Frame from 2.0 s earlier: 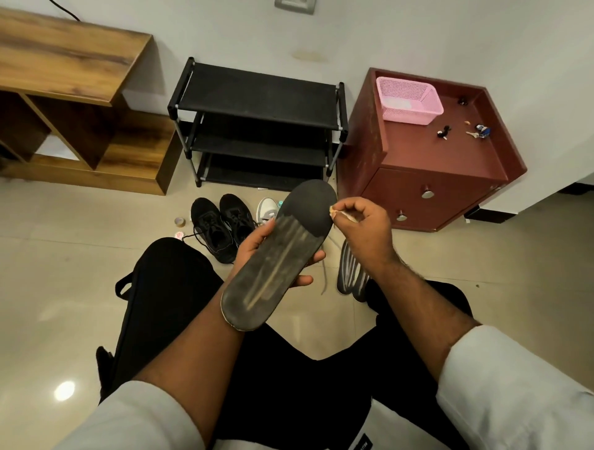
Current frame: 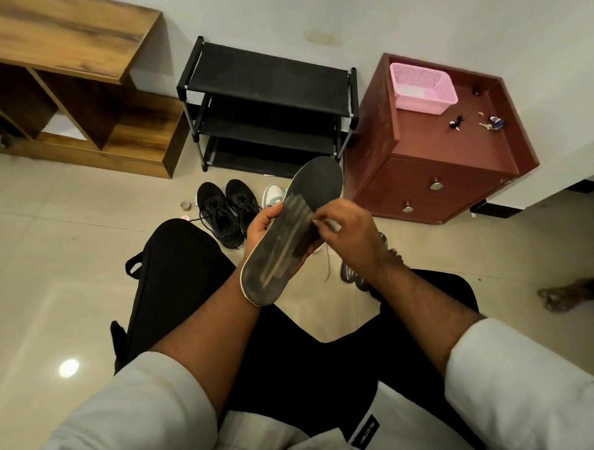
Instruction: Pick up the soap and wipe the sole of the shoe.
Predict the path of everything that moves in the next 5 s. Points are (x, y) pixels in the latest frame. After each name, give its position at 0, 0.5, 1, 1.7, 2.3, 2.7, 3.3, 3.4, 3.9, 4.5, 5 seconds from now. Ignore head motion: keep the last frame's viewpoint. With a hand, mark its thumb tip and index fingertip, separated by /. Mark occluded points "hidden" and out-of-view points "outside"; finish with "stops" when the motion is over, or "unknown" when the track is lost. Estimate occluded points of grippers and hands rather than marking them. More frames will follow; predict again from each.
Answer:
dark shoe insole: (291, 232) (289, 232) (282, 228) (289, 232) (293, 235) (292, 233) (291, 234) (293, 237) (291, 237) (292, 240) (292, 249)
small pale piece of soap: (325, 223) (310, 237) (300, 234) (312, 211) (308, 212) (293, 246) (287, 249) (298, 225) (276, 263) (276, 244) (301, 202)
left hand: (291, 205)/(310, 206) (284, 208)/(296, 215) (278, 206)/(287, 215) (283, 213)/(299, 212) (285, 204)/(312, 209) (278, 201)/(309, 208) (277, 200)/(308, 206) (278, 201)/(305, 207) (278, 204)/(303, 209) (279, 207)/(304, 213) (286, 204)/(320, 219)
right hand: (319, 221)/(314, 219) (304, 237)/(299, 234) (293, 233)/(288, 231) (305, 208)/(300, 208) (302, 210)/(297, 209) (287, 246)/(281, 244) (281, 250)/(274, 246) (289, 224)/(283, 222) (272, 261)/(265, 258) (276, 245)/(271, 244) (301, 203)/(296, 204)

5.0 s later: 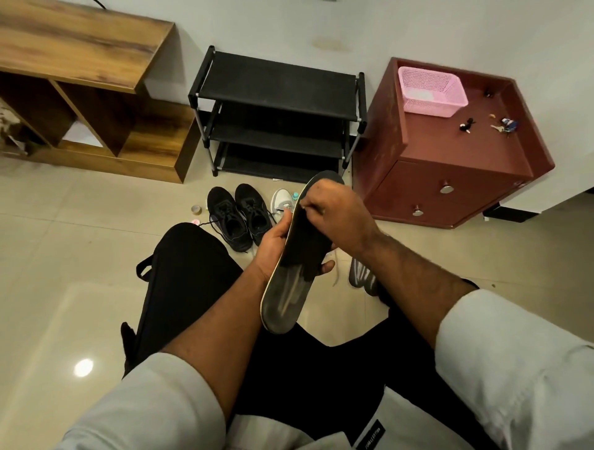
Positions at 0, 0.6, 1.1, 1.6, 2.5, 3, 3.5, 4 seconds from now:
dark shoe insole: (299, 252) (301, 252) (300, 244) (303, 225) (308, 222) (299, 215) (286, 209) (290, 208)
small pale piece of soap: (307, 206) (310, 210) (312, 244) (310, 230) (322, 220) (312, 246) (311, 245) (293, 239)
left hand: (292, 208)/(326, 223) (296, 207)/(334, 219) (284, 203)/(321, 215) (277, 204)/(325, 214) (286, 205)/(328, 216) (273, 203)/(324, 214) (264, 199)/(319, 210) (268, 198)/(319, 210)
right hand: (307, 207)/(303, 208) (309, 211)/(305, 211) (309, 245)/(303, 243) (307, 230)/(300, 229) (320, 220)/(315, 222) (305, 249)/(301, 246) (305, 246)/(300, 243) (289, 237)/(283, 235)

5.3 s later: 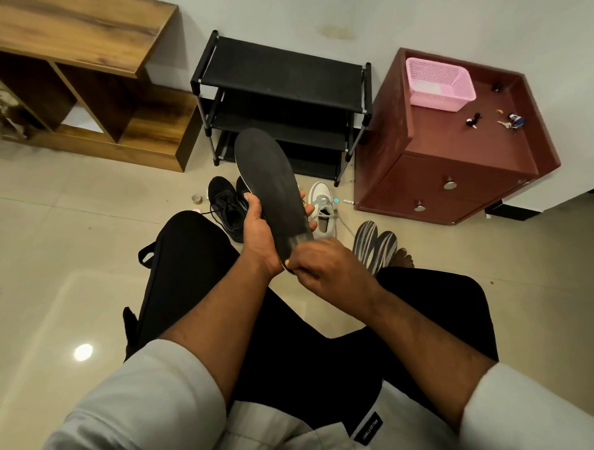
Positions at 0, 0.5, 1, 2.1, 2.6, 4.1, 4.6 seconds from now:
small pale piece of soap: (291, 265) (315, 233) (313, 253) (287, 259) (301, 257) (299, 251) (283, 248)
right hand: (293, 265)/(288, 269) (313, 237)/(310, 235) (313, 256)/(310, 256) (288, 261)/(281, 260) (301, 261)/(295, 258) (303, 258)/(296, 254) (285, 251)/(282, 254)

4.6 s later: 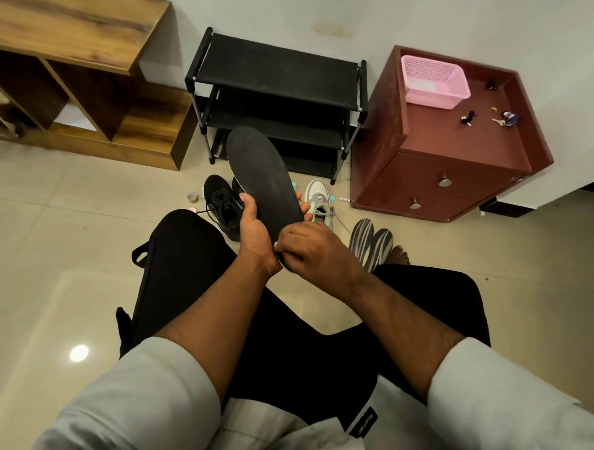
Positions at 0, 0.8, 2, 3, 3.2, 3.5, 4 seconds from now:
small pale piece of soap: (279, 246) (308, 246) (284, 242) (297, 249) (305, 230) (297, 259) (307, 246)
right hand: (281, 249)/(278, 251) (313, 256)/(309, 253) (286, 244)/(282, 247) (290, 248)/(284, 245) (301, 229)/(296, 225) (293, 258)/(286, 255) (303, 246)/(297, 242)

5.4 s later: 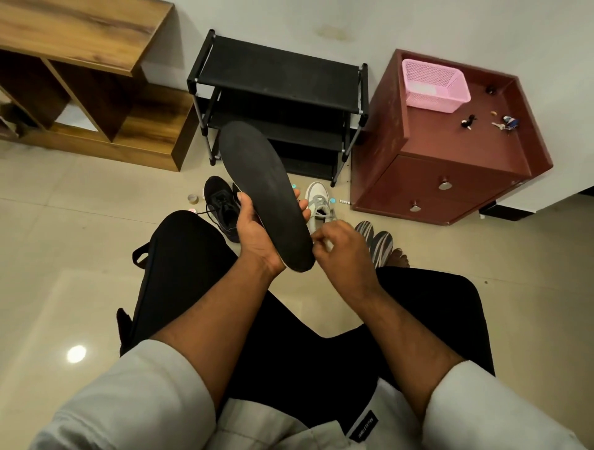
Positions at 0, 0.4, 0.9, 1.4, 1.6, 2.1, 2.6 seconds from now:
dark shoe insole: (271, 196) (264, 194) (268, 192) (270, 197) (271, 204) (275, 202) (269, 208)
small pale piece of soap: (320, 241) (296, 256) (292, 260) (296, 248) (314, 243) (325, 244) (321, 249)
left hand: (243, 189)/(297, 192) (241, 189)/(297, 192) (242, 186)/(296, 194) (246, 188)/(300, 194) (246, 190)/(301, 196) (244, 183)/(308, 196) (226, 190)/(299, 192)
right hand: (316, 242)/(313, 240) (292, 258)/(288, 256) (287, 259)/(284, 258) (293, 248)/(291, 246) (311, 244)/(308, 242) (315, 242)/(314, 231) (313, 245)/(312, 233)

